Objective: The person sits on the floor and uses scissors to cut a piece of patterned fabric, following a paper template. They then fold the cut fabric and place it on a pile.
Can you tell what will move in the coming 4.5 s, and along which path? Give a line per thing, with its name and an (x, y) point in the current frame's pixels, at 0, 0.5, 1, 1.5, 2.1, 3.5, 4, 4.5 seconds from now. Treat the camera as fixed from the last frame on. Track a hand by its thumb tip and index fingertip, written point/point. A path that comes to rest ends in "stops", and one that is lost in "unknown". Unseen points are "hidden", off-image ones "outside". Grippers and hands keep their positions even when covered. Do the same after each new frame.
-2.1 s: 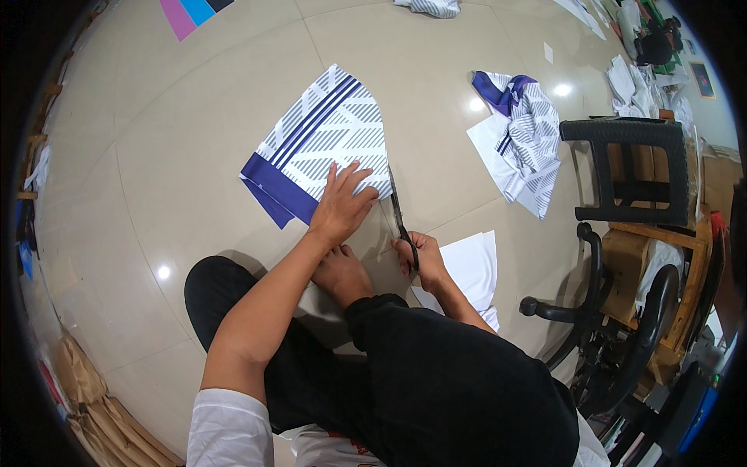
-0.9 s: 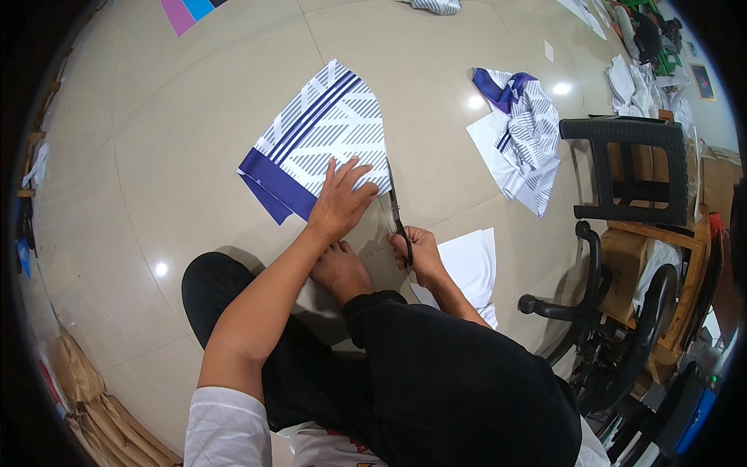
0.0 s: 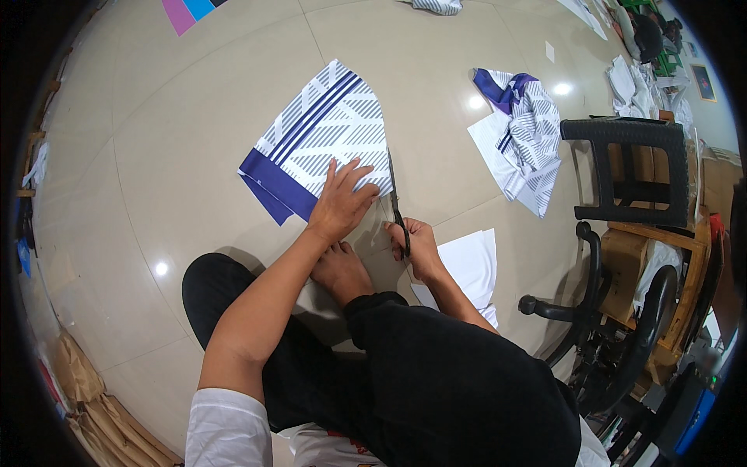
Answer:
black scissors: (397, 208) (396, 206) (395, 204) (394, 202) (394, 200) (458, 260) (471, 252) (492, 267)
patterned sleeve pieces with blue cuffs: (317, 141) (317, 141) (317, 141) (317, 141) (317, 141) (343, 148) (458, 111) (382, 162)
right hand: (387, 224)/(395, 237) (386, 223)/(394, 234) (385, 220)/(392, 233) (384, 219)/(392, 232) (384, 216)/(393, 229) (436, 288)/(454, 291) (417, 271)/(429, 270) (356, 193)/(354, 185)

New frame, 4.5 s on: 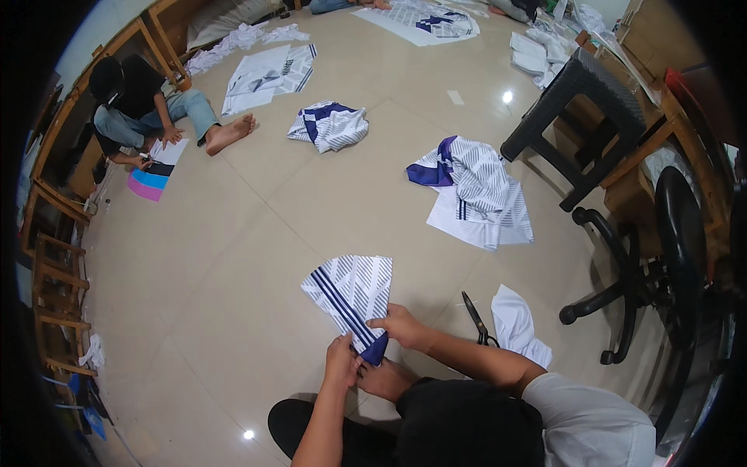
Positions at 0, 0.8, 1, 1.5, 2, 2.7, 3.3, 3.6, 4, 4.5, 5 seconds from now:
patterned sleeve pieces with blue cuffs: (354, 304) (301, 315) (288, 324) (268, 314) stops
jersey front panel with purple chevron: (465, 172) (464, 167) (460, 162) (430, 140) (359, 215) (378, 256) (367, 247) (334, 233) (347, 286) (351, 298) (343, 295)
left hand: (351, 332)/(356, 330) (279, 341)/(274, 333) (264, 345)/(258, 338) (294, 324)/(273, 317) (322, 310)/(323, 299) (330, 314)/(330, 303) (302, 327)/(296, 310) (225, 327)/(221, 312) (200, 383)/(201, 371) (258, 411)/(263, 402) (193, 379)/(195, 371)
right hand: (369, 321)/(366, 315) (489, 195)/(492, 182) (497, 135)/(492, 134) (424, 56)/(413, 74) (347, 171)/(328, 166) (405, 301)/(405, 305) (431, 159)/(426, 159) (441, 140)/(440, 136) (458, 229)/(446, 219) (459, 285)/(457, 287) (454, 226)/(446, 215)

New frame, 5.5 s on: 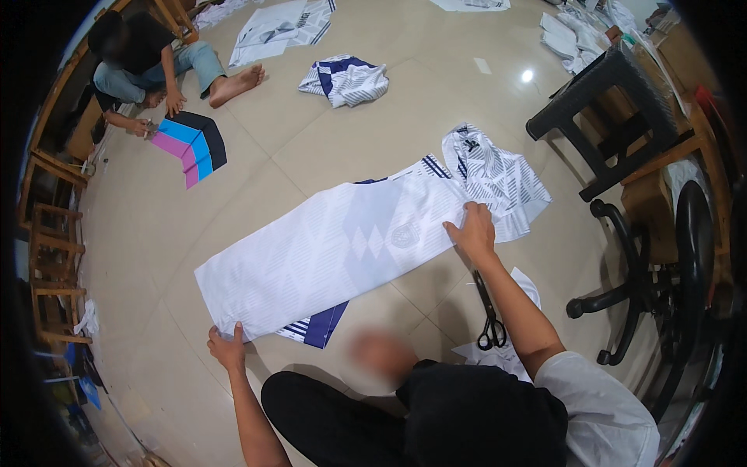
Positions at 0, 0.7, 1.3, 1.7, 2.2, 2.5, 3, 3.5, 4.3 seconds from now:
jersey front panel with purple chevron: (341, 249) (359, 234) (372, 234) (346, 241) (338, 233) (298, 174) (304, 151) stops
jersey front panel with purple chevron: (344, 81) (344, 81) (344, 81) (344, 81) (344, 81) (344, 81) (344, 81) (354, 88) (378, 328)
left hand: (236, 327)/(212, 328) (310, 227)/(286, 209) (310, 295)/(305, 282) (287, 292)/(284, 286) (262, 298)/(253, 293) (262, 296)/(255, 291) (271, 297)/(259, 291) (279, 292)/(267, 284) (362, 323)/(360, 291)
right hand: (449, 226)/(467, 210) (453, 223)/(462, 213) (430, 224)/(448, 218) (369, 243)/(369, 226) (345, 211)/(346, 204) (285, 146)/(283, 143) (371, 130)/(363, 116) (386, 96)/(391, 84) (383, 305)/(379, 262)

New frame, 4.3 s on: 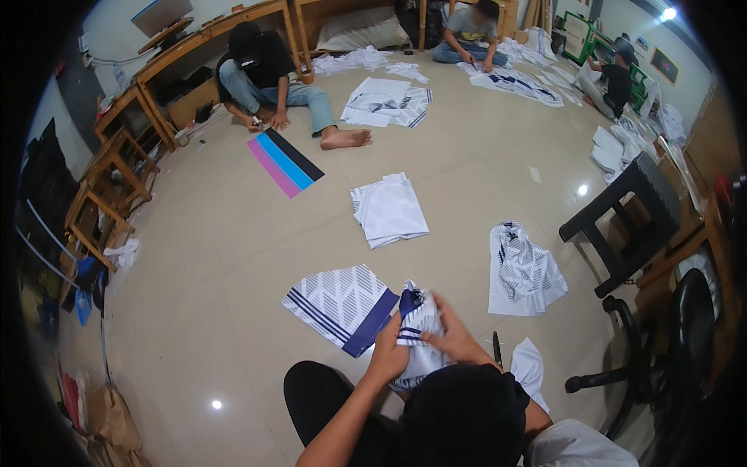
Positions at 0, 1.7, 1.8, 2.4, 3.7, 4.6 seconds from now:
jersey front panel with purple chevron: (418, 333) (341, 231) (346, 233) (372, 227) (306, 309) (289, 290)
left hand: (405, 331)/(411, 307) (199, 219)/(200, 181) (189, 230)/(190, 193) (213, 249)/(217, 243) (309, 365)/(300, 359) (205, 397)/(205, 395)
right hand: (422, 324)/(428, 296) (581, 15)/(551, 3) (605, 19)/(575, 2) outside (409, 292)/(420, 281) (407, 242)/(400, 240)

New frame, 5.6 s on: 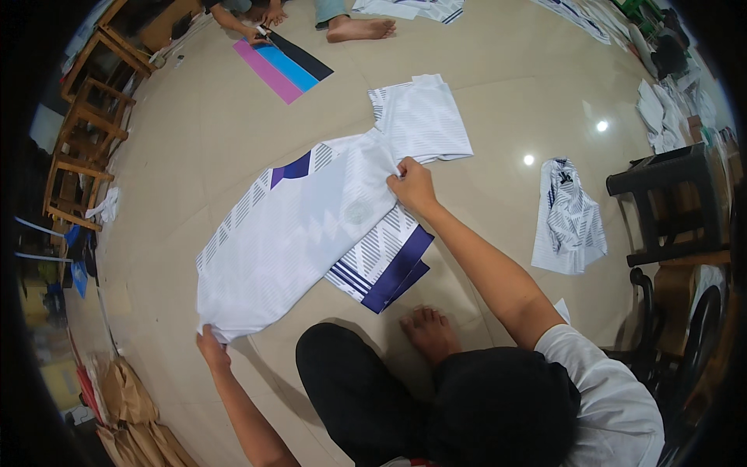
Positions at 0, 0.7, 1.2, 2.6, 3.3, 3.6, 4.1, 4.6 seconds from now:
jersey front panel with purple chevron: (301, 233) (336, 193) (408, 42) (448, 128) stops
jersey back panel with black name and number: (567, 217) (567, 217) (567, 217) (505, 251) (433, 259) (442, 275) (434, 271) (445, 225)
left hand: (206, 323)/(206, 319) (322, 252)/(307, 240) (302, 253)/(294, 249) (389, 281)/(386, 242) (334, 264)/(347, 252) (379, 292)/(363, 291) (315, 273)/(317, 267) (234, 204)/(247, 192)
right hand: (389, 179)/(396, 172) (359, 192)/(356, 169) (385, 31)/(378, 24) (447, 281)/(443, 265) (470, 298)/(467, 281) (468, 313)/(470, 295) (495, 312)/(512, 299) (563, 202)/(568, 187)

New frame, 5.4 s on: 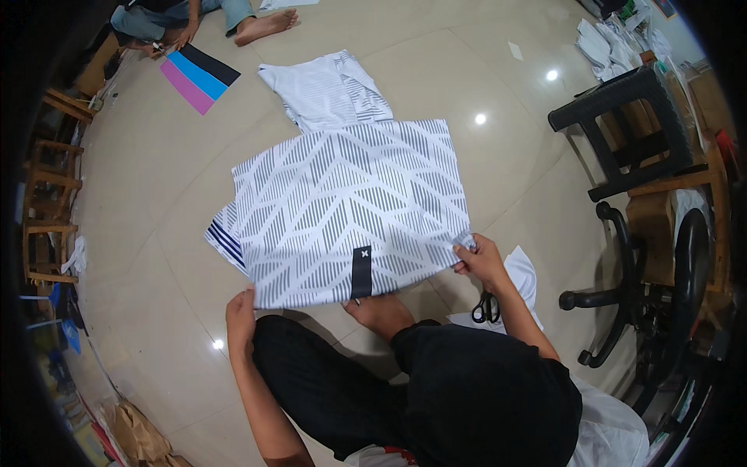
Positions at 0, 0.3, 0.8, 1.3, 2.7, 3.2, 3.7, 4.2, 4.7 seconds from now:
jersey back panel with black name and number: (353, 210) (351, 209) (358, 222) (360, 230) (311, 105) (335, 193) (341, 210) (337, 191) (332, 198)
left hand: (250, 288)/(256, 293) (241, 281)/(249, 278) (233, 290)/(240, 291) (198, 300)/(205, 298) (75, 236)/(69, 216) (211, 311)/(208, 304) (222, 317)/(222, 316) (216, 199)/(213, 200) (224, 235)/(202, 244)
right hand: (455, 246)/(457, 242) (468, 236)/(467, 234) (511, 198)/(503, 199) (501, 206)/(497, 199) (548, 24)/(546, 6) (491, 213)/(488, 205) (487, 243)/(485, 237) (437, 138)/(441, 138) (434, 186)/(451, 178)

